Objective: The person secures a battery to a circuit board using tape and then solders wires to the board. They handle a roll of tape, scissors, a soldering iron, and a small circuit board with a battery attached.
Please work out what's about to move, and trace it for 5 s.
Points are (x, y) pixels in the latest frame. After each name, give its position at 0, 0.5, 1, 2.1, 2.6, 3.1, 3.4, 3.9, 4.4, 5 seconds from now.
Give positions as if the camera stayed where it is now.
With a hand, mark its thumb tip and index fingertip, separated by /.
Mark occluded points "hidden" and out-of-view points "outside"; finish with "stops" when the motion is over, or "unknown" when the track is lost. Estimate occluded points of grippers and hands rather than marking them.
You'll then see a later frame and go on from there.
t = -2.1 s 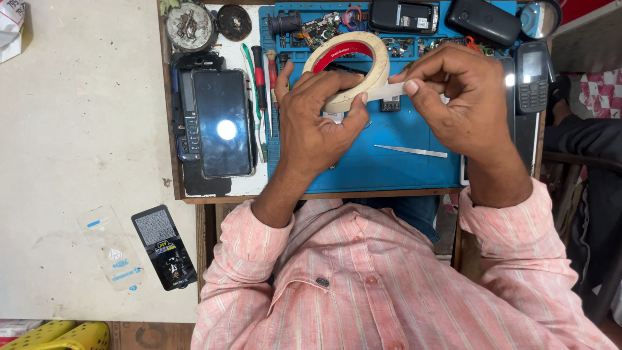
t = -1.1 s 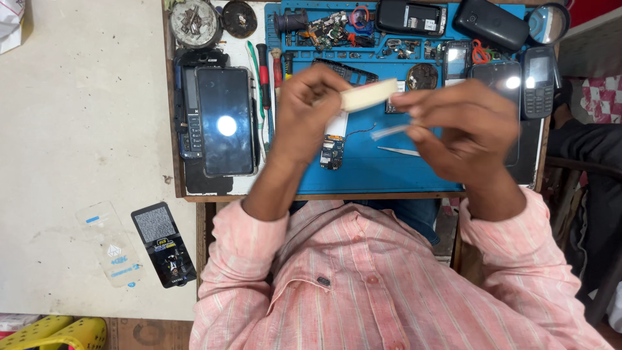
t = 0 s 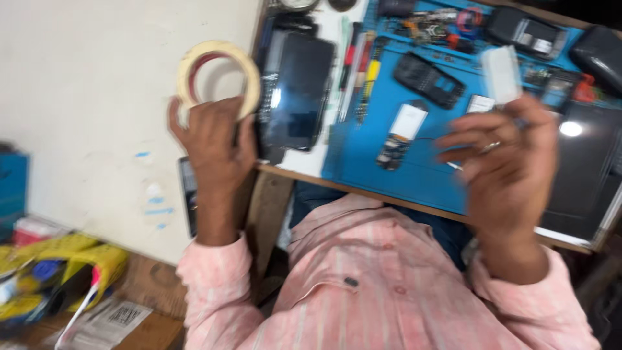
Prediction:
short strip of masking tape: (502, 74) (424, 99) (382, 112) (382, 128) (406, 89) (460, 69) (508, 64) (597, 67) outside (528, 73)
blue-handled scissors: hidden hidden hidden hidden hidden hidden (420, 125) (491, 109) (516, 115) (483, 148)
right hand: (473, 149)/(505, 110) (387, 215)/(375, 141) (402, 136)/(392, 133) (402, 154)/(399, 132) (427, 118)/(419, 91) (458, 119)/(473, 80) (464, 141)/(523, 80) (521, 140)/(588, 84) (519, 122)/(604, 71) (475, 154)/(536, 94)

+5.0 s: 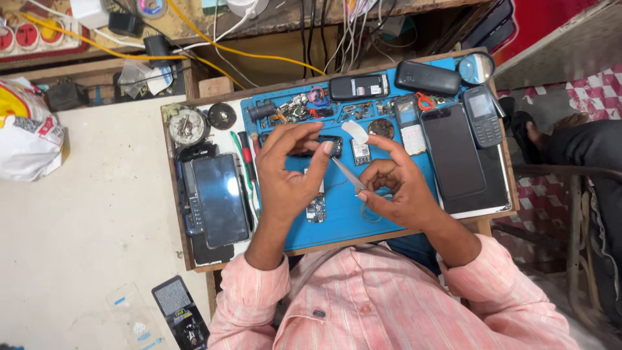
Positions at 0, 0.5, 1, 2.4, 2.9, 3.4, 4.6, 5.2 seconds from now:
short strip of masking tape: (355, 131) (345, 145) (316, 134) (316, 149) (324, 153) (325, 153) (274, 155) (286, 162)
blue-handled scissors: (363, 190) (362, 195) (370, 220) (342, 190) (342, 184) (343, 179) (350, 108) (330, 112)
left hand: (328, 146)/(319, 126) (330, 143)/(326, 136) (301, 136)/(295, 136) (302, 152)/(301, 161) (311, 157)/(308, 164) (312, 157)/(310, 165) (264, 161)/(270, 160) (276, 168)/(276, 169)
right hand: (362, 196)/(369, 140) (359, 203)/(358, 151) (371, 228)/(368, 202) (335, 212)/(339, 182) (332, 200)/(339, 171) (333, 198)/(341, 170) (367, 126)/(369, 112) (343, 127)/(346, 117)

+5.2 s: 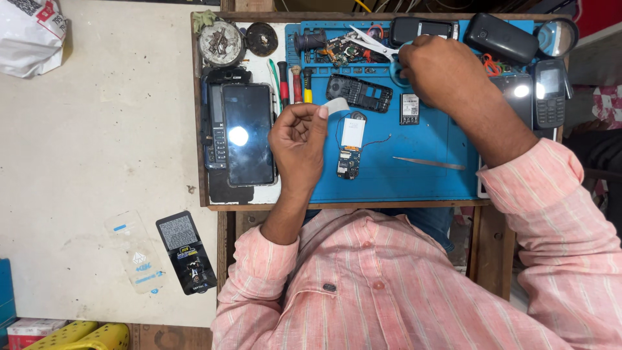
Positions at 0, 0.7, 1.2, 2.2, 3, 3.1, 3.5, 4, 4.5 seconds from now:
short strip of masking tape: (336, 105) (377, 123) (384, 130) (437, 142) (398, 161) (396, 158) (385, 149) stops
blue-handled scissors: (391, 53) (414, 61) stops
small circuit board with white rectangular panel: (351, 149) (351, 149) (351, 149) (369, 150) (375, 149) (376, 148) stops
left hand: (324, 111)/(322, 112) (366, 125)/(361, 125) (359, 126)/(355, 125) (378, 170)/(346, 132) (380, 168)/(373, 149) (378, 168)/(374, 148) (379, 166)/(377, 143) (380, 160)/(375, 143) (381, 160)/(373, 143)
right hand: (402, 76)/(409, 65) (386, 123)/(392, 122) (393, 129)/(398, 129) (446, 139)/(447, 143) (405, 160)/(409, 158) (403, 158)/(406, 155) (391, 150)/(399, 148) (392, 147)/(401, 149) (388, 151)/(399, 151)

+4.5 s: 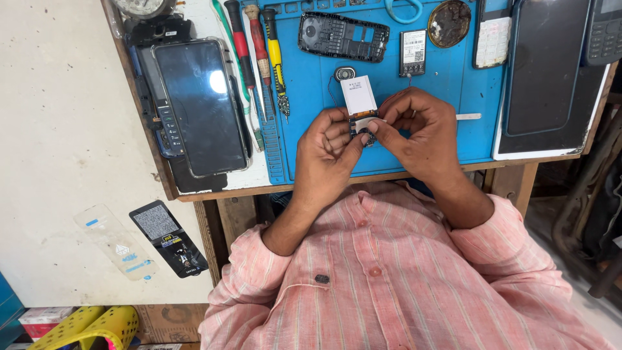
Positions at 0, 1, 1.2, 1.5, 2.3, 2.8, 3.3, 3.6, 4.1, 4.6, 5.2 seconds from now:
left hand: (364, 135)/(355, 114) (363, 137)/(354, 106) (363, 137)/(355, 106) (363, 137)/(353, 104) (363, 136)/(353, 102) (364, 137)/(354, 103) (357, 128)/(357, 105) (354, 123)/(358, 108) (352, 122)/(357, 108) (352, 123)/(357, 108) (361, 130)/(357, 107)
right hand: (372, 124)/(386, 123) (366, 119)/(380, 119) (367, 117)/(381, 118) (366, 116)/(380, 117) (365, 115)/(378, 115) (365, 114)/(379, 114) (364, 114)/(379, 114) (364, 114)/(379, 115) (371, 109)/(379, 110) stops

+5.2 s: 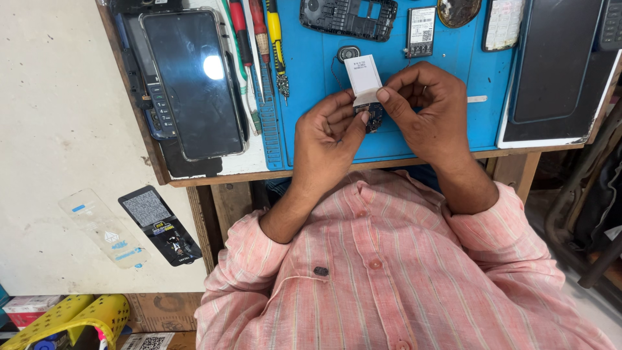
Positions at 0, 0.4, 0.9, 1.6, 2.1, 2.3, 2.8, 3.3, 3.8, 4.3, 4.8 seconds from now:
left hand: (366, 116)/(363, 91) (366, 107)/(365, 94) (362, 105)/(364, 96) (361, 104)/(362, 92) (362, 104)/(361, 91) (362, 104)/(361, 91) (363, 104)/(364, 89) (362, 104)/(364, 92) (365, 97)/(366, 86) (367, 95)/(368, 86) (369, 94)/(372, 85)
right hand: (381, 90)/(389, 92) (380, 91)/(390, 91) (394, 87)/(395, 89) (377, 98)/(402, 80) (378, 93)/(387, 90) (378, 93)/(389, 90) (378, 93)/(398, 88) (376, 96)/(408, 62) (377, 99)/(405, 48) (378, 97)/(400, 46) (385, 89)/(409, 36)

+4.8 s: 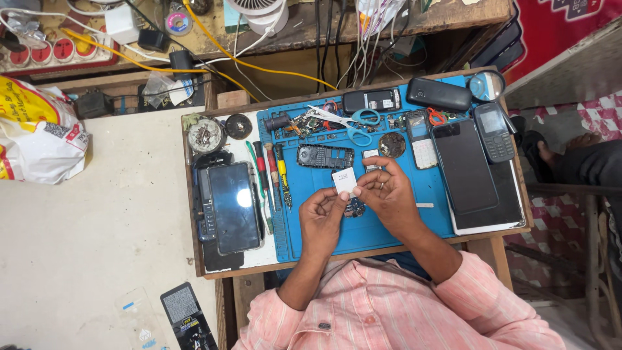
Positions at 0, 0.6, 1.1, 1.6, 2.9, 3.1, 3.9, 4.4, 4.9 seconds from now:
short strip of masking tape: (349, 192) (350, 192) (352, 192) (353, 192) (359, 200) (363, 198) stops
small circuit board with white rectangular panel: (349, 192) (351, 193) (352, 194) (353, 194) (358, 198) (361, 197) (360, 193) stops
left hand: (345, 195)/(348, 190) (347, 195)/(349, 192) (347, 195)/(351, 192) (348, 196)/(352, 193) (356, 202)/(353, 186) (356, 204)/(354, 189) (352, 201)/(352, 185) (357, 200)/(352, 188) (358, 199)/(352, 188)
right hand: (355, 192)/(363, 162) (355, 192)/(364, 161) (355, 192)/(364, 157) (357, 192)/(367, 156) (361, 200)/(366, 157) (366, 200)/(372, 157) (374, 203)/(381, 161) (370, 201)/(385, 171) (368, 198)/(371, 184)

